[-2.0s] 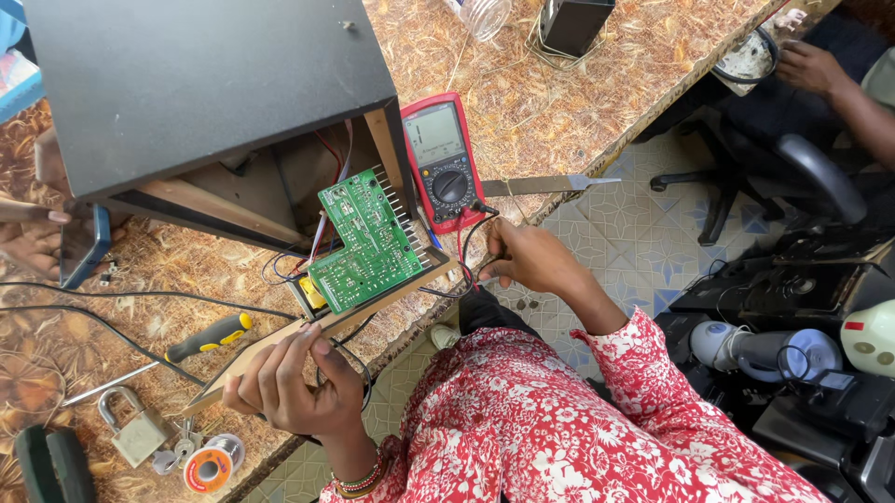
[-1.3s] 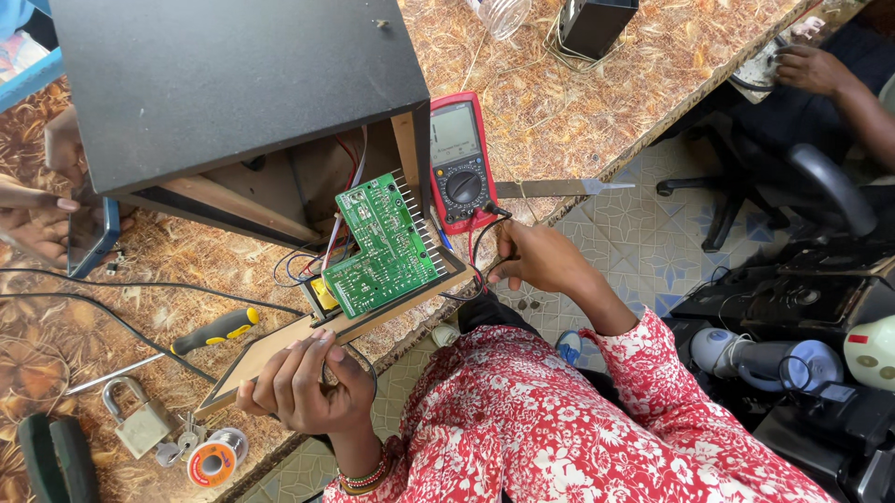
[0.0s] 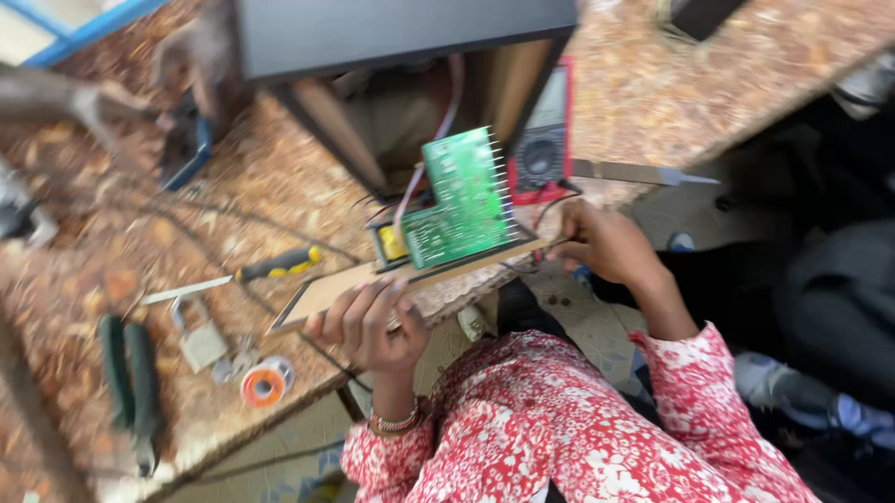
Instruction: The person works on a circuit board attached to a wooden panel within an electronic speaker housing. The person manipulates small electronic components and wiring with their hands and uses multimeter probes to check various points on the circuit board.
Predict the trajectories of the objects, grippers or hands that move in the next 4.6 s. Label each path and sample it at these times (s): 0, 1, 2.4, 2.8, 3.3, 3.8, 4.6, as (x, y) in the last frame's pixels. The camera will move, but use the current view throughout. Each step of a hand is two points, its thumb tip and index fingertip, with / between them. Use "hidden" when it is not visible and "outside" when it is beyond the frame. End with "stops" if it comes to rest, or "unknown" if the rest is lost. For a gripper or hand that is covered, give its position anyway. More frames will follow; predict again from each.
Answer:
wooden panel with green circuit board: (417, 260) (433, 248) (432, 248) (429, 251) (421, 259) (415, 260) (409, 252)
red and black multimeter probe leads: (548, 226) (547, 245) (546, 241) (545, 241) (540, 241) (539, 230) (536, 217)
left hand: (410, 300)/(405, 282) (403, 298)/(399, 291) (403, 298)/(396, 290) (402, 298)/(395, 290) (414, 304)/(406, 285) (428, 293)/(405, 278) (412, 279)/(400, 274)

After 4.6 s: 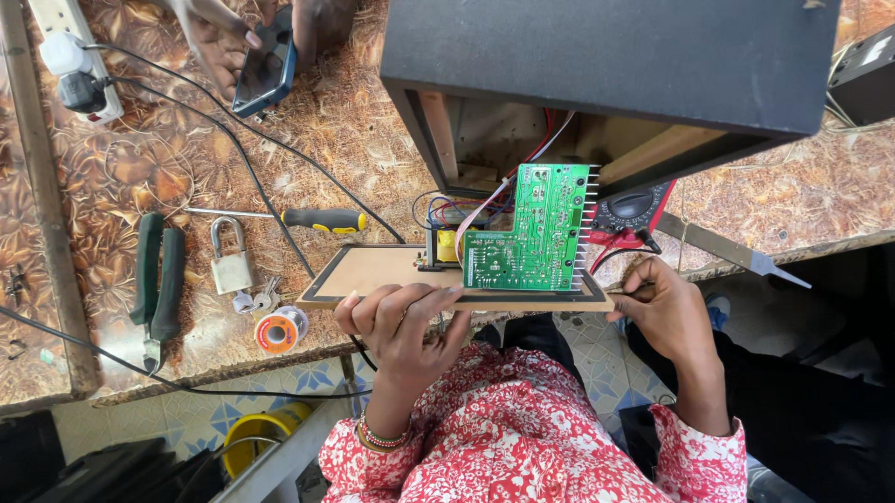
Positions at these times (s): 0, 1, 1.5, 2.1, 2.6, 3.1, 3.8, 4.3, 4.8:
small metal blade: hidden hidden hidden outside hidden hidden (597, 266) (587, 267) (577, 269)
left hand: (465, 297)/(457, 291) (456, 305)/(453, 298) (469, 312)/(455, 301) (477, 303)/(460, 298) (475, 308)/(463, 301) (470, 311)/(461, 305) (465, 300)/(462, 297) (531, 304)/(519, 298) (516, 308)/(506, 306)
right hand: (596, 305)/(621, 293) (595, 305)/(625, 294) (604, 305)/(631, 290) (817, 344)/(804, 351) (829, 278)/(827, 280) (655, 285)/(640, 273) (610, 270)/(610, 248) (599, 268)/(607, 247) (589, 268)/(590, 257)

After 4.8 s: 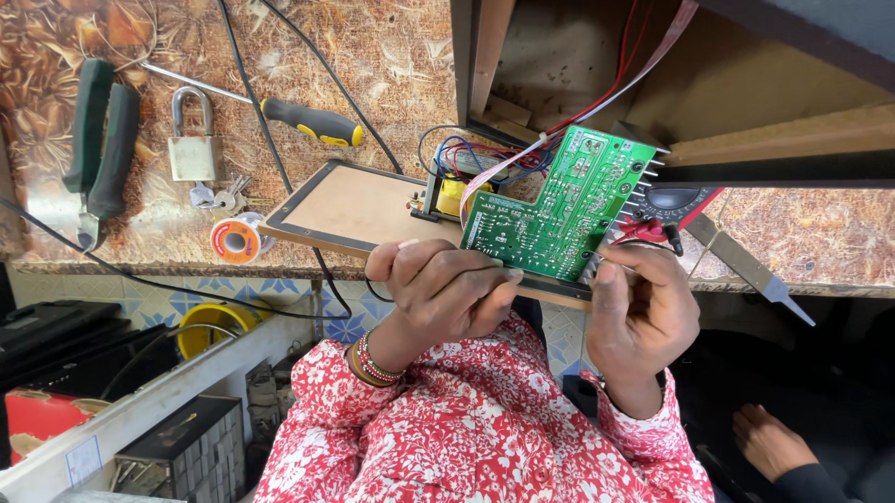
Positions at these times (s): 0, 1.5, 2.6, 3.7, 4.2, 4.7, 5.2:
wooden panel with green circuit board: (467, 231) (451, 229) stops
small metal blade: (594, 258) (600, 230) (595, 226) (597, 238) stops
left hand: (515, 292)/(502, 282) (511, 268)/(477, 278) (508, 267)/(476, 281) (504, 265)/(474, 281) (503, 267)/(473, 286) (495, 270)/(472, 292) (496, 263)/(469, 286)
right hand: (609, 262)/(613, 248) (624, 247)/(624, 230) (615, 238)/(612, 225) (607, 250)/(617, 239) (607, 243)/(617, 235) (606, 243)/(613, 238) (654, 280)/(658, 260)

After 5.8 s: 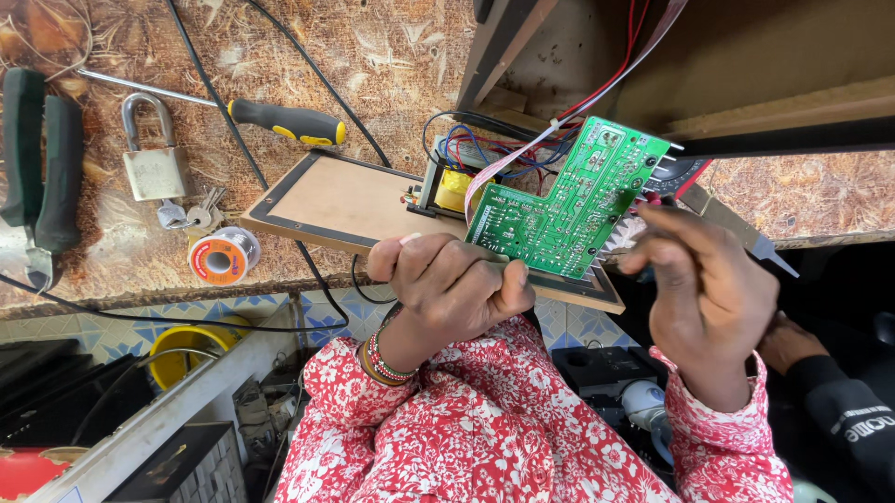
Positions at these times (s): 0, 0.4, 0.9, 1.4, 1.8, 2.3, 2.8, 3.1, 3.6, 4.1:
small metal blade: (612, 220) (613, 222) (613, 221) (611, 220) (608, 220) (629, 227) (653, 235) (626, 226) (619, 219) (617, 211)
right hand: (669, 240)/(648, 209) (634, 235)/(635, 220) (627, 230)/(633, 217) (626, 232)/(632, 222) (621, 229)/(632, 222) (680, 255)/(678, 237) (669, 241)/(674, 236) (654, 233)/(646, 224) (644, 232)/(632, 220) (645, 227)/(633, 213)

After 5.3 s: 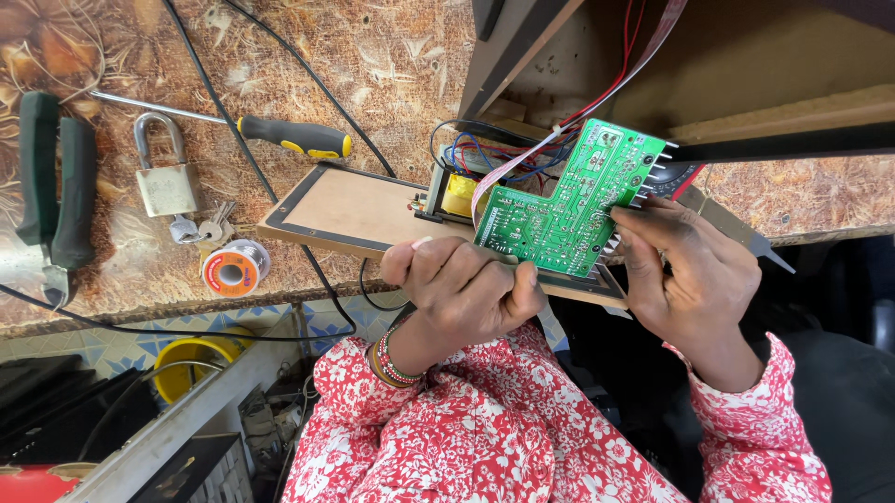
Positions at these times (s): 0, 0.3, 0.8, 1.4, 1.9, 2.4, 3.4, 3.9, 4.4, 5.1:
wooden panel with green circuit board: (477, 226) (475, 233) (470, 267) (482, 247) (488, 246) (492, 243) (483, 245) stops
small metal blade: (611, 212) (611, 228) (611, 254) (618, 246) (623, 240) (627, 238) (615, 233) stops
left hand: (528, 261)/(500, 284) (535, 267)/(500, 293) (605, 293)/(577, 243) (611, 195)/(644, 140) (599, 206)/(660, 140) (605, 203)/(662, 138) (598, 204)/(655, 142) (592, 215)/(659, 145) (590, 214)/(655, 146) (587, 212)/(649, 147)
right hand: (633, 230)/(623, 212) (646, 261)/(644, 245) (635, 263)/(631, 246) (639, 247)/(631, 243) (654, 243)/(635, 228) (649, 242)/(642, 230) (628, 243)/(632, 237) (628, 243)/(630, 240) (624, 240)/(625, 239) (621, 246)/(624, 242)

